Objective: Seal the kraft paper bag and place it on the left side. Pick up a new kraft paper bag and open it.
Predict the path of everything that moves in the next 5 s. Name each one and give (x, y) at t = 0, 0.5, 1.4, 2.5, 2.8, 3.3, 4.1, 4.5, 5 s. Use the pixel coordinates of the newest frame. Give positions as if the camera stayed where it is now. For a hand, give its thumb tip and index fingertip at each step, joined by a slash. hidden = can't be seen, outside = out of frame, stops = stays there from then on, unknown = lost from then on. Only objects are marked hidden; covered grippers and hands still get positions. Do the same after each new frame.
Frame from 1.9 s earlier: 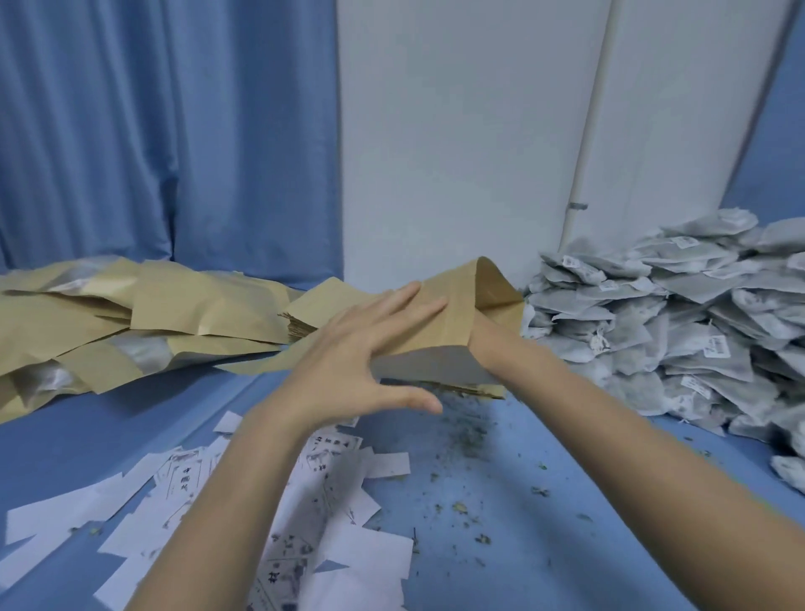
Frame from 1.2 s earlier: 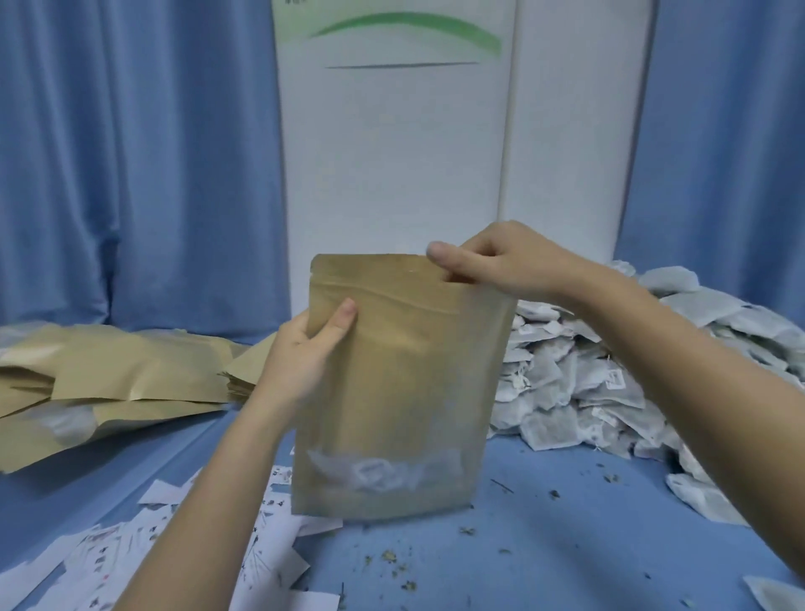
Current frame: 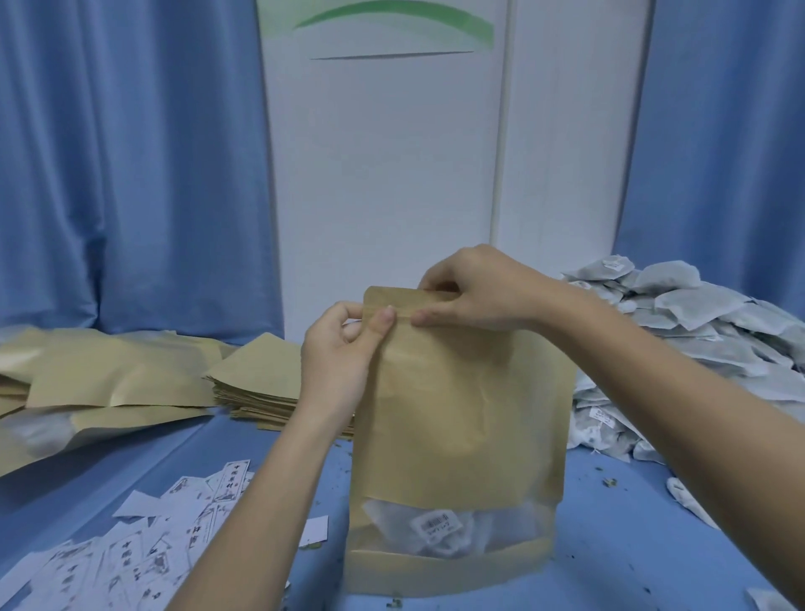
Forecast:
kraft paper bag: (458, 441) (450, 432) (436, 428) (438, 434) (443, 431) (427, 407) (18, 403) stops
kraft paper bag: (264, 365) (264, 365) (264, 365) (264, 365) (264, 365) (264, 365) (264, 365) (264, 365) (300, 382)
left hand: (391, 306)/(384, 319) (379, 300)/(366, 321) (367, 309)/(357, 317) (354, 311)/(346, 316) (394, 368)/(381, 353) (365, 346)/(380, 351) (170, 380)/(203, 387) (239, 390)/(248, 408) (298, 381)/(292, 382)
right hand: (406, 312)/(416, 312) (425, 315)/(438, 312) (470, 325)/(518, 309) (460, 273)/(520, 300) (486, 276)/(547, 307) (495, 379)/(482, 386) (201, 358)/(190, 375) (289, 414)/(323, 378) (308, 417)/(295, 402)

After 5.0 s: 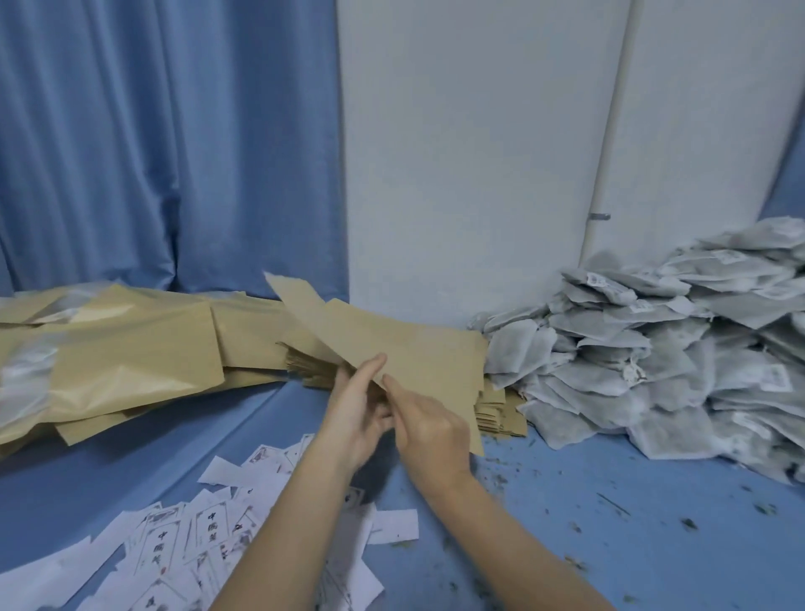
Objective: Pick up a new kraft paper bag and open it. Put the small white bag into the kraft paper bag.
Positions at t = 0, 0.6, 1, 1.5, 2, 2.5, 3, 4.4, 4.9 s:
kraft paper bag: (390, 359) (481, 393) (493, 497) (494, 491) (517, 493) (535, 488) (584, 515) (732, 540) outside
left hand: (388, 358)/(379, 357) (317, 453)/(381, 352) (500, 534)/(463, 409) (560, 449)/(524, 399) (554, 411)/(573, 410) (576, 406)/(575, 429) (626, 470)/(629, 497) (769, 557)/(754, 527) outside
right hand: (399, 400)/(384, 381) (589, 281)/(539, 305) (550, 406)/(546, 410) (547, 433)/(556, 412) (554, 397)/(539, 399) (593, 398)/(615, 373) (639, 454)/(680, 484) unknown

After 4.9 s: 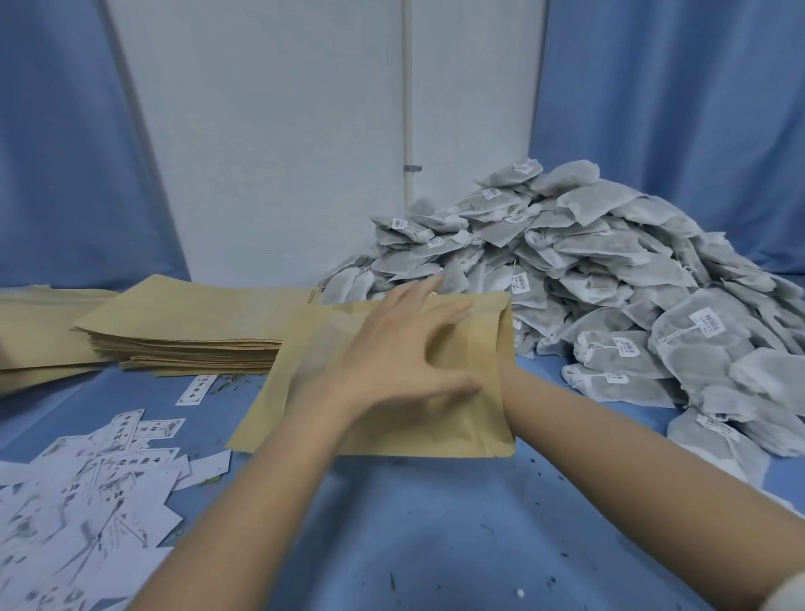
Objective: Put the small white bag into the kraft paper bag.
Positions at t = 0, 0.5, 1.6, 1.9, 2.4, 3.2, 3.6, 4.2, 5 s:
kraft paper bag: (377, 378) (409, 419) (452, 430) (463, 433) (475, 449) (471, 470) (488, 498) (531, 560) (538, 538)
small white sachet: (655, 480) (655, 480) (603, 394) hidden hidden hidden hidden hidden hidden
small white sachet: (764, 532) (764, 532) (764, 532) (764, 532) (756, 582) hidden hidden hidden hidden
left hand: (484, 371)/(476, 295) (476, 417)/(494, 343) (523, 425)/(533, 362) (536, 436)/(551, 369) (555, 458)/(575, 387) (562, 474)/(579, 395) (580, 504)/(604, 420) (645, 584)/(679, 489) (632, 525)/(660, 449)

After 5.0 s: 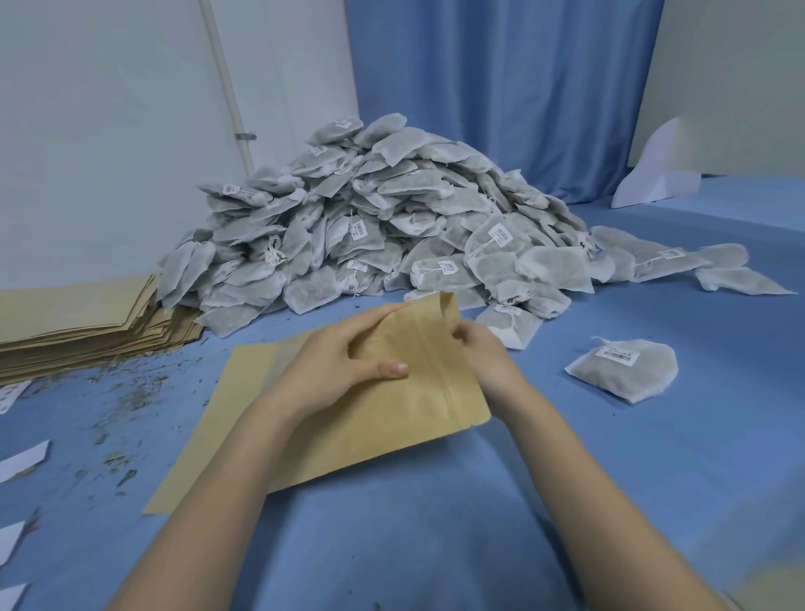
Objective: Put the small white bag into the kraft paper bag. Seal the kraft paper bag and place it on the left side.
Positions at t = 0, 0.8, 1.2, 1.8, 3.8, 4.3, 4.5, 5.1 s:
kraft paper bag: (333, 401) (356, 387) (351, 386) (335, 381) outside outside outside outside
small white sachet: (625, 368) (639, 368) (532, 326) hidden hidden hidden hidden hidden
white paper label: (23, 461) (23, 461) (23, 461) (23, 461) (23, 461) (23, 461) (23, 461) (57, 400)
left hand: (407, 371)/(411, 306) (440, 346)/(434, 295) (434, 344)/(430, 293) (411, 366)/(420, 304) outside/(23, 253) outside outside outside
right hand: (428, 344)/(429, 343) (544, 375)/(551, 353) (535, 331)/(528, 304) (414, 339)/(406, 337) unknown

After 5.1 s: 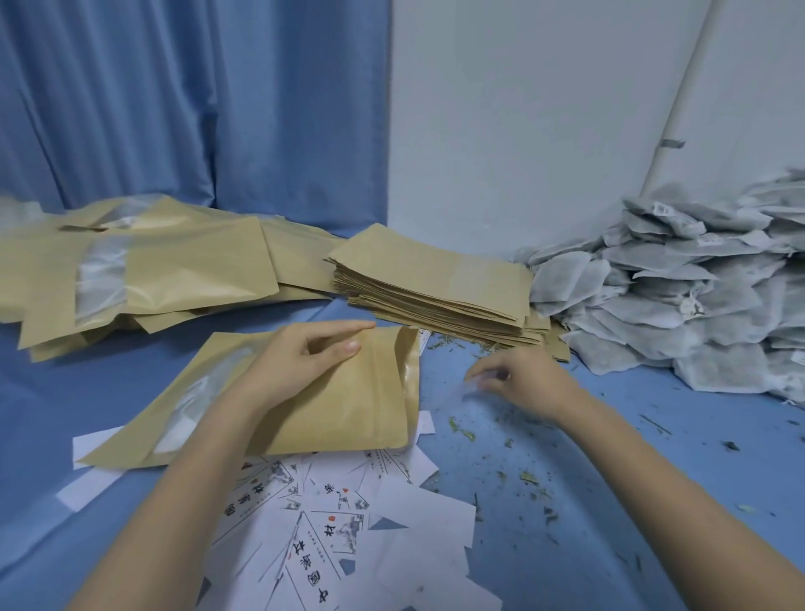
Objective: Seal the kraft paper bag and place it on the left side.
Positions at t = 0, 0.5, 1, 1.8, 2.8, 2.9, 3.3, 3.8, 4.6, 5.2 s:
kraft paper bag: (277, 397) (371, 378) (550, 270) hidden outside outside outside outside outside outside
left hand: (360, 343)/(377, 322) (423, 317)/(441, 296) (529, 244)/(518, 180) (604, 65)/(628, 77) (624, 158)/(622, 173) (611, 154)/(608, 175) (572, 158)/(578, 166) (617, 158)/(592, 177) (605, 154)/(583, 171) (600, 153)/(553, 186)
right hand: (477, 382)/(465, 381) (443, 346)/(442, 343) (481, 286)/(494, 298) (765, 149)/outside (649, 165)/(635, 142) (631, 162)/(648, 177) (613, 175)/(627, 173) (663, 175)/(724, 168) (696, 192)/(770, 175) (659, 186)/(787, 158)

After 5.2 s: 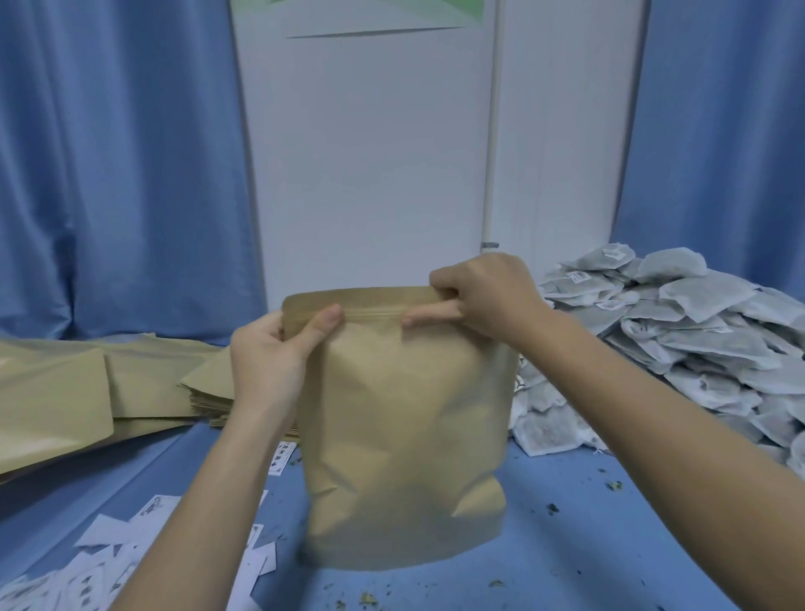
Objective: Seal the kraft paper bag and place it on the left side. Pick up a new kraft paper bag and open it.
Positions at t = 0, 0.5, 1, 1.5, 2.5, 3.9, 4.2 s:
kraft paper bag: (405, 426) (378, 422) (279, 380) outside stops
kraft paper bag: (210, 373) (210, 373) (210, 373) (210, 373) (144, 317) (276, 530) (281, 508)
left hand: (334, 309)/(323, 327) (342, 387)/(331, 383) (166, 381)/(235, 378) (132, 392)/(162, 397) (215, 380)/(213, 356) (362, 369)/(371, 391) (359, 398)/(379, 428)
right hand: (406, 317)/(476, 295) (448, 347)/(450, 330) (351, 370)/(339, 372) (213, 374)/(241, 360) (257, 386)/(248, 364) (360, 407)/(344, 416) (372, 420)/(366, 428)

